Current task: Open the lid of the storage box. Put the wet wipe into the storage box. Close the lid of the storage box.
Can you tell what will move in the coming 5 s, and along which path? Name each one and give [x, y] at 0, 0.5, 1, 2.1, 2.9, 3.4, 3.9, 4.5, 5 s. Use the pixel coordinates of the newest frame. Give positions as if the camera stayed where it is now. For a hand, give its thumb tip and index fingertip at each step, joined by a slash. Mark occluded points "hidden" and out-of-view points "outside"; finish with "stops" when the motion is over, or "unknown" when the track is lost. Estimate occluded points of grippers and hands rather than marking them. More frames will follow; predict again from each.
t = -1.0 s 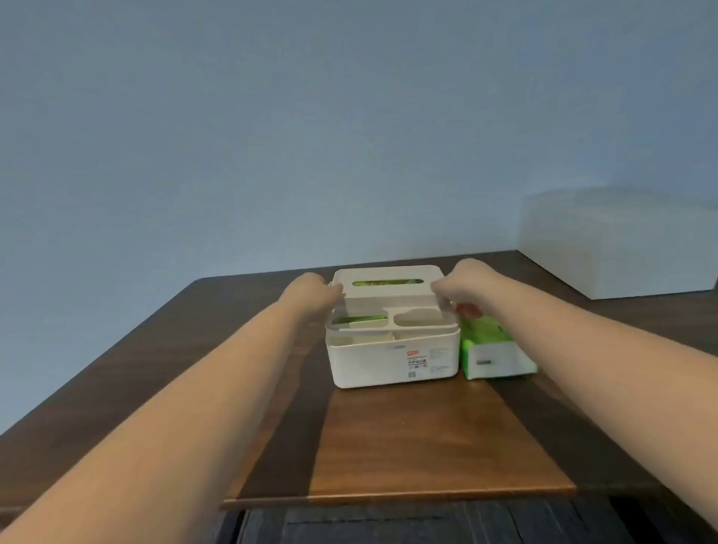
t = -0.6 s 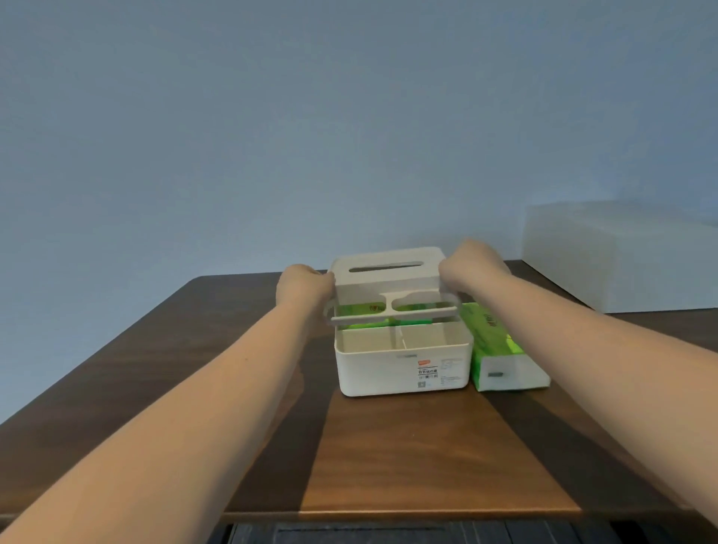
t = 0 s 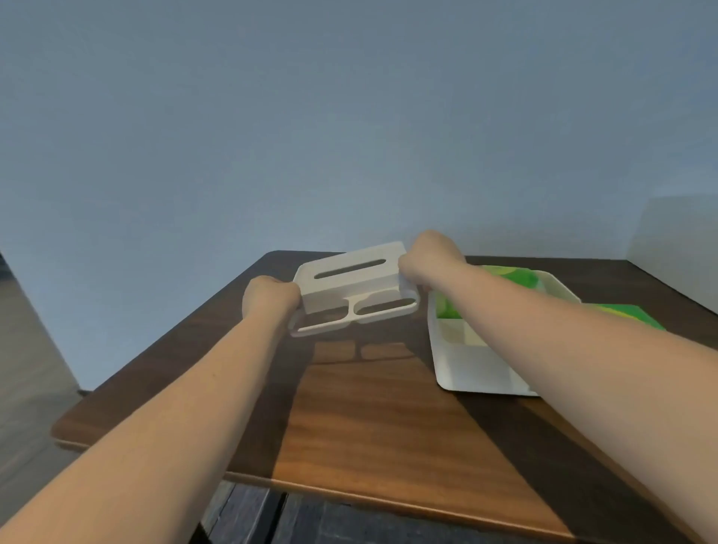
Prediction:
white slotted box lid: [353, 288] [324, 324] [344, 321] [344, 321] [344, 321] [344, 321] [344, 321] [344, 321] [327, 328]
flat crumpled green wipe pack: [497, 284] [497, 284] [497, 284] [509, 276] [449, 261] [427, 278] stops
full green wet wipe pack: [623, 316] [623, 316] [623, 316] [648, 364] [581, 235] [510, 285] [506, 295] [500, 296] [500, 296]
left hand: [288, 306]/[295, 306] [270, 327]/[273, 330] [291, 288]/[290, 295] [459, 253]/[452, 256] [417, 256]/[415, 257] [396, 283]/[398, 279] [382, 279]/[387, 277] [286, 298]/[283, 302] [281, 307]/[273, 311]
right hand: [413, 283]/[414, 280] [393, 323]/[392, 328] [389, 293]/[388, 307] [596, 354]/[610, 305] [560, 236]/[574, 178] [505, 306]/[454, 260] [494, 307]/[466, 278] [367, 273]/[374, 278] [356, 308]/[366, 317]

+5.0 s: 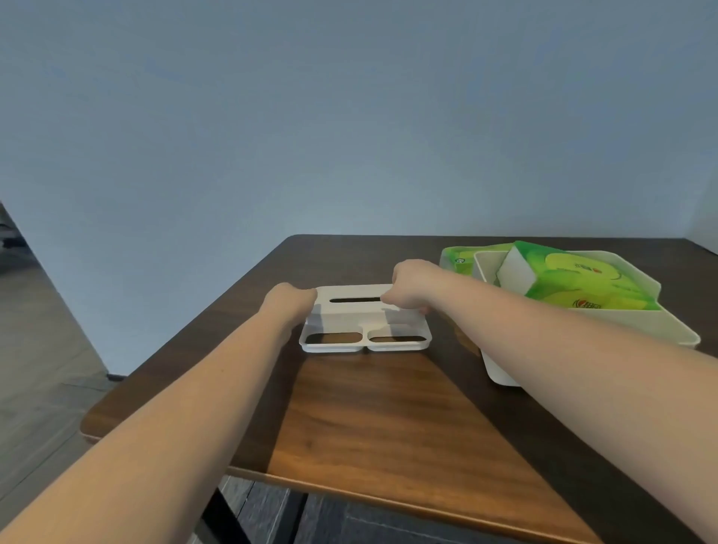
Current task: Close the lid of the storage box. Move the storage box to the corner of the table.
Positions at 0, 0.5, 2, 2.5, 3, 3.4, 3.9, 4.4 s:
white slotted box lid: [362, 316] [365, 310] hidden [562, 287] [558, 287] [571, 289] [578, 293] [587, 294]
white storage box: [583, 322] [583, 322] [583, 322] [583, 322] [583, 322] [583, 322] [582, 355] [590, 357]
full green wet wipe pack: [577, 282] [577, 282] [577, 282] [577, 282] [577, 282] [577, 282] [596, 276] [609, 278]

